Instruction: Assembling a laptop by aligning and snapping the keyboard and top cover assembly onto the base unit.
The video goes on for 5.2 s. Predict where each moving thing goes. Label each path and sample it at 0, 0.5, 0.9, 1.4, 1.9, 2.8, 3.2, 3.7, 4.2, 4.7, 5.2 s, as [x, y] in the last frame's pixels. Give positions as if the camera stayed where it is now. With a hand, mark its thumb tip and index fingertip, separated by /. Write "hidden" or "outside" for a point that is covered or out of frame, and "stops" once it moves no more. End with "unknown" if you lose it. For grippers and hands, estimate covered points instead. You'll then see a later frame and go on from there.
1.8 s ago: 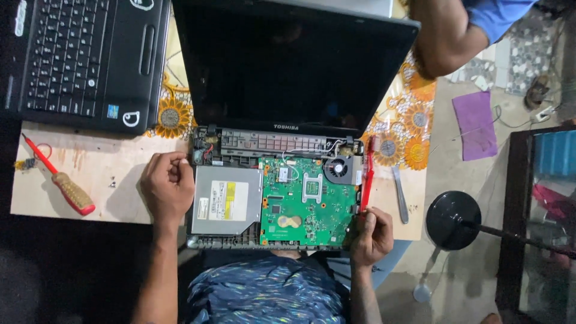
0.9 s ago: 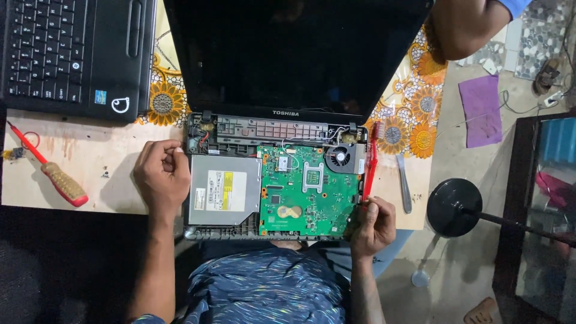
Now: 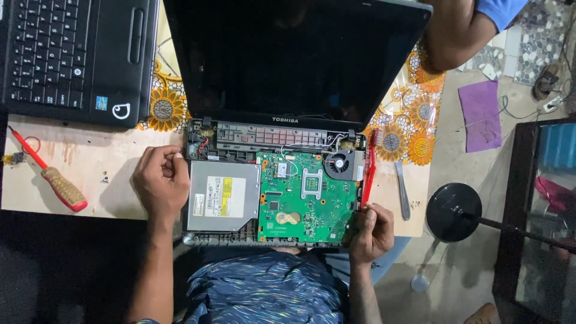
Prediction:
left hand: [175, 156]/[179, 151] [176, 157]/[181, 154] [177, 158]/[181, 155] [176, 156]/[178, 155] [176, 157]/[178, 155] [176, 156]/[181, 157] [189, 165]/[189, 156] [286, 231]/[293, 217] [289, 227]/[294, 211] [285, 243]/[300, 212] [286, 240]/[298, 213]
right hand: [373, 210]/[369, 206] [374, 214]/[370, 207] [373, 214]/[369, 205] [375, 211]/[370, 207] [373, 210]/[368, 206] [364, 213]/[366, 206] [366, 208]/[370, 201] [337, 204]/[346, 191] stops

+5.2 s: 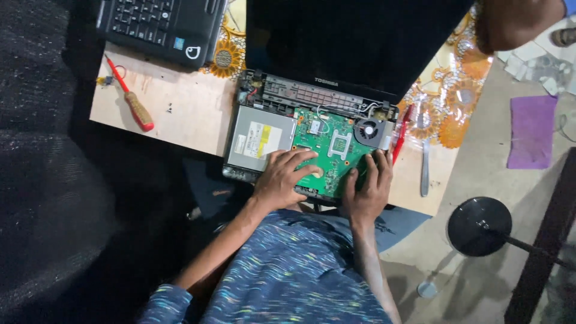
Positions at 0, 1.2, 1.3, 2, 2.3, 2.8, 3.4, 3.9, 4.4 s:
black keyboard top cover with stickers: [157, 22] outside outside outside outside outside [291, 47] [314, 133] [307, 159]
left hand: [305, 195]/[320, 170] [186, 58]/[189, 70] [188, 56]/[187, 67] [174, 47]/[160, 37] [176, 50]/[150, 30] [166, 75]/[124, 34] [198, 161]/[185, 99] [225, 182]/[234, 125] [233, 153]/[231, 138]
right hand: [356, 170]/[367, 156] [355, 172]/[366, 158] [355, 171]/[366, 158] [354, 172]/[367, 156] [353, 172]/[367, 156] [353, 171]/[366, 156] [450, 173]/[434, 141] [407, 173]/[427, 151] [374, 200]/[388, 187]

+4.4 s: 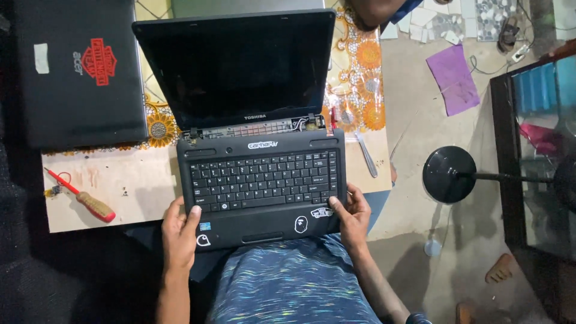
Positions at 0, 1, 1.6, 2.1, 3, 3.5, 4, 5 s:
black keyboard top cover with stickers: [264, 187] [261, 196] [258, 175] stops
left hand: [197, 209]/[191, 196] [199, 218]/[186, 203] [196, 200]/[182, 187] [195, 200]/[181, 185] [191, 154]/[178, 138] [186, 143]/[181, 134] [184, 143]/[182, 132] [212, 145]/[214, 132]
right hand: [332, 199]/[340, 182] [329, 204]/[341, 186] [323, 180]/[333, 160] [321, 179]/[331, 159] [318, 178]/[332, 156] [317, 175]/[331, 156] [318, 123]/[320, 118] [318, 121]/[317, 114]

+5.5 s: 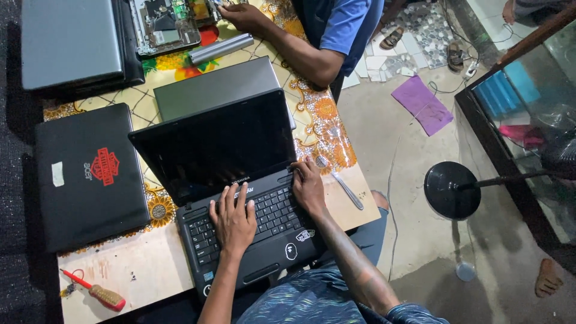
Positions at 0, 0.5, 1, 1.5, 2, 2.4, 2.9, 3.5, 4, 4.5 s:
black keyboard top cover with stickers: [252, 229] [252, 228] [252, 227] [252, 227] [252, 225] [253, 225] [254, 223] [252, 217] [252, 222] [250, 227]
left hand: [251, 202]/[244, 184] [251, 201]/[246, 184] [251, 200]/[245, 183] [179, 289]/[170, 282] [204, 295]/[198, 294] [209, 293]/[203, 294] [236, 280]/[230, 275] [228, 274]/[222, 268] [231, 279]/[224, 267] [245, 292]/[242, 280]
right hand: [296, 171]/[290, 167] [289, 168]/[291, 166] [289, 168]/[292, 165] [334, 220]/[333, 225] [326, 243]/[329, 233] [325, 243]/[329, 231] [317, 244]/[331, 226] [308, 258]/[331, 218] [303, 246]/[292, 240] [304, 248]/[292, 244]

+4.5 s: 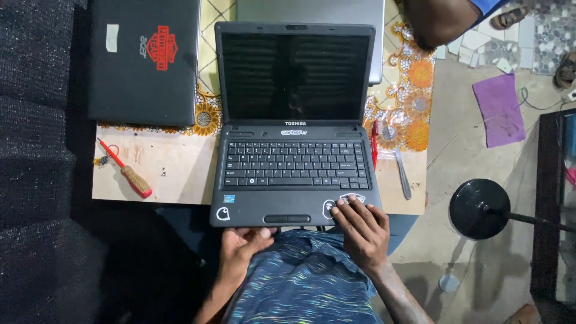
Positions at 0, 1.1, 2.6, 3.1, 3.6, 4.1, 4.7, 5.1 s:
left hand: [268, 233]/[266, 219] [257, 214]/[277, 191] [305, 269]/[303, 270] [291, 223]/[294, 214] [291, 225]/[291, 214] [217, 219]/[216, 205] [221, 214]/[224, 209] [222, 202]/[220, 193]
right hand: [342, 218]/[334, 209] [344, 210]/[334, 201] [323, 222]/[295, 199] [312, 222]/[297, 201] [369, 216]/[381, 201] [364, 218]/[367, 204] [366, 212]/[361, 209] [366, 210]/[360, 208]

